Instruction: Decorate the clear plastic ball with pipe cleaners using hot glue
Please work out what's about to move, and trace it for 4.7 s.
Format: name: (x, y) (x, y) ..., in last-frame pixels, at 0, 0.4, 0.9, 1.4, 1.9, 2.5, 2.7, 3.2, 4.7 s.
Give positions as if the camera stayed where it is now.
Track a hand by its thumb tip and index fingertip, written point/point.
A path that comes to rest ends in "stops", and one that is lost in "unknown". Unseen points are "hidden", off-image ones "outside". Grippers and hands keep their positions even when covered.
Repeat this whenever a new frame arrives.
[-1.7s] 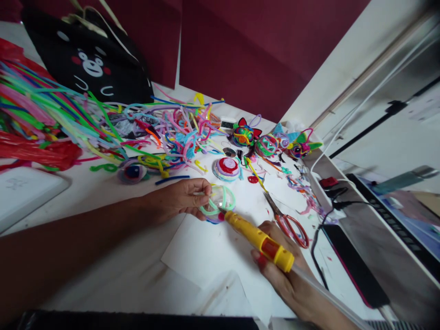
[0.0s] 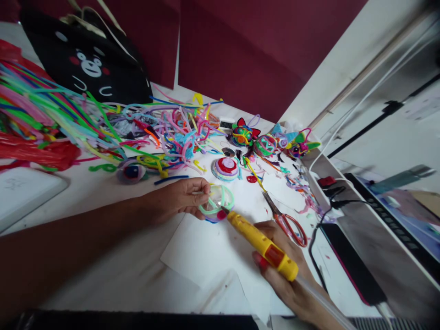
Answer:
yellow hot glue gun: (265, 247) (273, 235) (258, 228) (278, 242) stops
right hand: (257, 253)/(252, 238) (272, 241)/(269, 228) (273, 240)/(263, 219) (232, 207)/(224, 206) (231, 193)/(227, 193) (231, 214)/(229, 206) (230, 219)/(221, 213) (227, 224)/(220, 211) (223, 226)/(217, 210)

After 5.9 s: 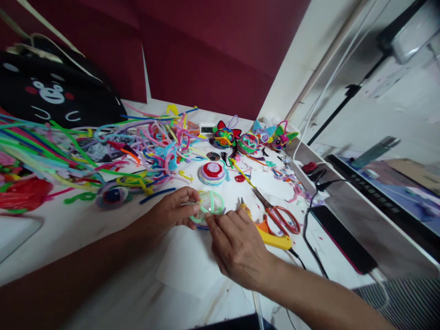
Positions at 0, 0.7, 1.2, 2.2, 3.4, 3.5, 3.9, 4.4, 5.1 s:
left hand: (205, 207)/(197, 203) (205, 207)/(197, 198) (204, 206)/(205, 191) (205, 207)/(205, 192) (207, 209)/(207, 193) (207, 209)/(207, 192) (207, 209)/(210, 192) stops

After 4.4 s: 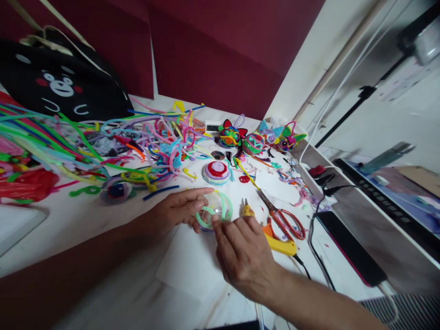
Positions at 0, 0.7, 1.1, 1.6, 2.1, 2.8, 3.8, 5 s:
clear plastic ball with light green pipe cleaners: (214, 210) (215, 210) (216, 210) (215, 211) (216, 210) (218, 210) (220, 209) (210, 199)
left hand: (207, 202)/(215, 191) (203, 209)/(215, 193) (203, 208)/(214, 193) (201, 205)/(215, 193) (201, 210)/(217, 194) (204, 210)/(218, 194) (206, 211)/(218, 197) (198, 192)/(205, 180)
right hand: (220, 240)/(212, 219) (220, 240)/(213, 219) (222, 237)/(208, 217) (223, 236)/(209, 215) (220, 238)/(210, 218) (221, 236)/(212, 217) (220, 236)/(207, 216) (232, 206)/(222, 198)

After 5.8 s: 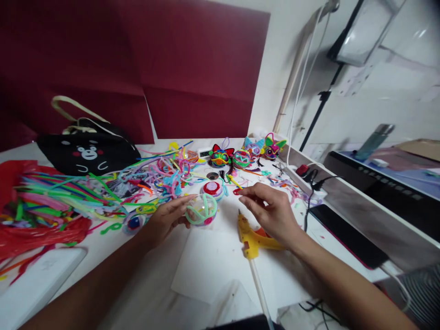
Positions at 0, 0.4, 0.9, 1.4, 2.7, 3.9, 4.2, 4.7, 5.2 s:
clear plastic ball with light green pipe cleaners: (201, 210) (205, 209) (211, 211) (210, 212) (213, 212) (213, 213) (210, 211) (202, 210) (199, 202)
left hand: (190, 207)/(196, 197) (200, 200)/(204, 187) (208, 201)/(208, 187) (208, 202)/(209, 191) (207, 204)/(202, 202) (208, 208)/(200, 202) (205, 207)/(200, 201) (193, 204)/(194, 197) (189, 200)/(189, 193)
right hand: (243, 199)/(239, 198) (217, 194)/(214, 190) (208, 206)/(207, 202) (208, 206)/(207, 202) (210, 210)/(211, 203) (208, 212)/(209, 203) (207, 200)/(209, 195) (233, 194)/(228, 192) (253, 216)/(243, 215)

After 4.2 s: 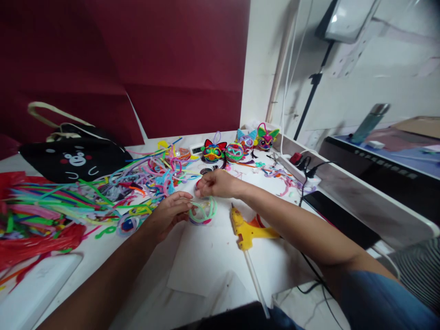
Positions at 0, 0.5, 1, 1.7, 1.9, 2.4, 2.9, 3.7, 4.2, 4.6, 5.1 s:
yellow hot glue gun: (244, 229) (244, 229) (244, 229) (244, 229) (242, 230) (242, 228) (223, 208) stops
clear plastic ball with light green pipe cleaners: (201, 208) (194, 207) (190, 199) (190, 197) (192, 197) (193, 197) (195, 201) (198, 206) stops
left hand: (195, 204)/(191, 198) (184, 202)/(185, 195) (179, 198)/(180, 191) (179, 196)/(179, 189) (181, 197)/(181, 190) (186, 198)/(186, 191) (189, 200)/(189, 192) (196, 207)/(195, 197) stops
right hand: (197, 197)/(199, 192) (224, 189)/(219, 187) (244, 209)/(235, 209) (265, 238)/(249, 225) (261, 237)/(248, 227) (262, 237)/(247, 226) (237, 235)/(232, 220) (236, 232)/(236, 226) (237, 233)/(238, 226) (238, 232)/(239, 226) (237, 228)/(229, 219)

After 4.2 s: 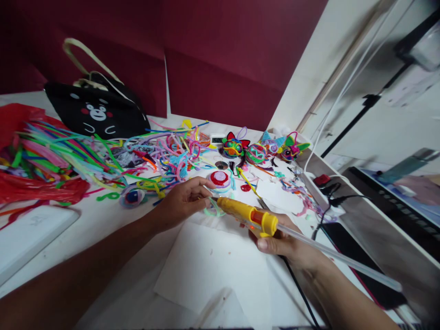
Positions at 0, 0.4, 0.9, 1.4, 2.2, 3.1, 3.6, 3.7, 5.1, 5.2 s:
yellow hot glue gun: (248, 215) (248, 215) (249, 212) (250, 212) (250, 212) (252, 213) (264, 217) (266, 218) (255, 262) (253, 264)
clear plastic ball with light green pipe cleaners: (214, 203) (215, 203) (216, 204) (216, 204) (216, 204) (216, 204) (216, 202) (216, 202) (213, 193) (212, 193)
left hand: (212, 203)/(214, 191) (212, 203)/(214, 191) (213, 203)/(215, 192) (213, 203)/(215, 192) (214, 204)/(215, 192) (214, 204)/(214, 191) (212, 202)/(213, 188) (212, 201)/(212, 188) (205, 192)/(205, 179) (205, 191)/(204, 178)
right hand: (257, 246)/(256, 237) (258, 245)/(256, 237) (259, 242)/(246, 225) (260, 242)/(249, 227) stops

